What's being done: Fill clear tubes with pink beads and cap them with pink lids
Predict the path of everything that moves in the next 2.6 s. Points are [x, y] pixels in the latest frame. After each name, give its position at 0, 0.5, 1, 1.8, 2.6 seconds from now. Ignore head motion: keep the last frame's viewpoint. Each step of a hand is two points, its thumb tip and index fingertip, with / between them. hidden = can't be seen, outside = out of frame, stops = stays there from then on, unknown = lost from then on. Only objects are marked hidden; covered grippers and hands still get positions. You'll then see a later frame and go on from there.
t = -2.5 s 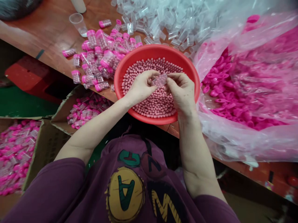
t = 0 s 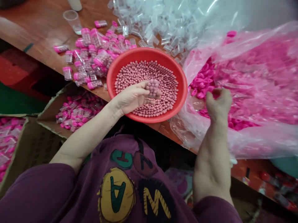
clear tube with pink beads: [153, 89] [152, 96] [147, 98] [148, 94] [148, 94]
left hand: [153, 94]/[157, 86] [152, 98]/[154, 96] [151, 97]/[151, 98] [153, 91]/[153, 94] [157, 92]/[155, 93]

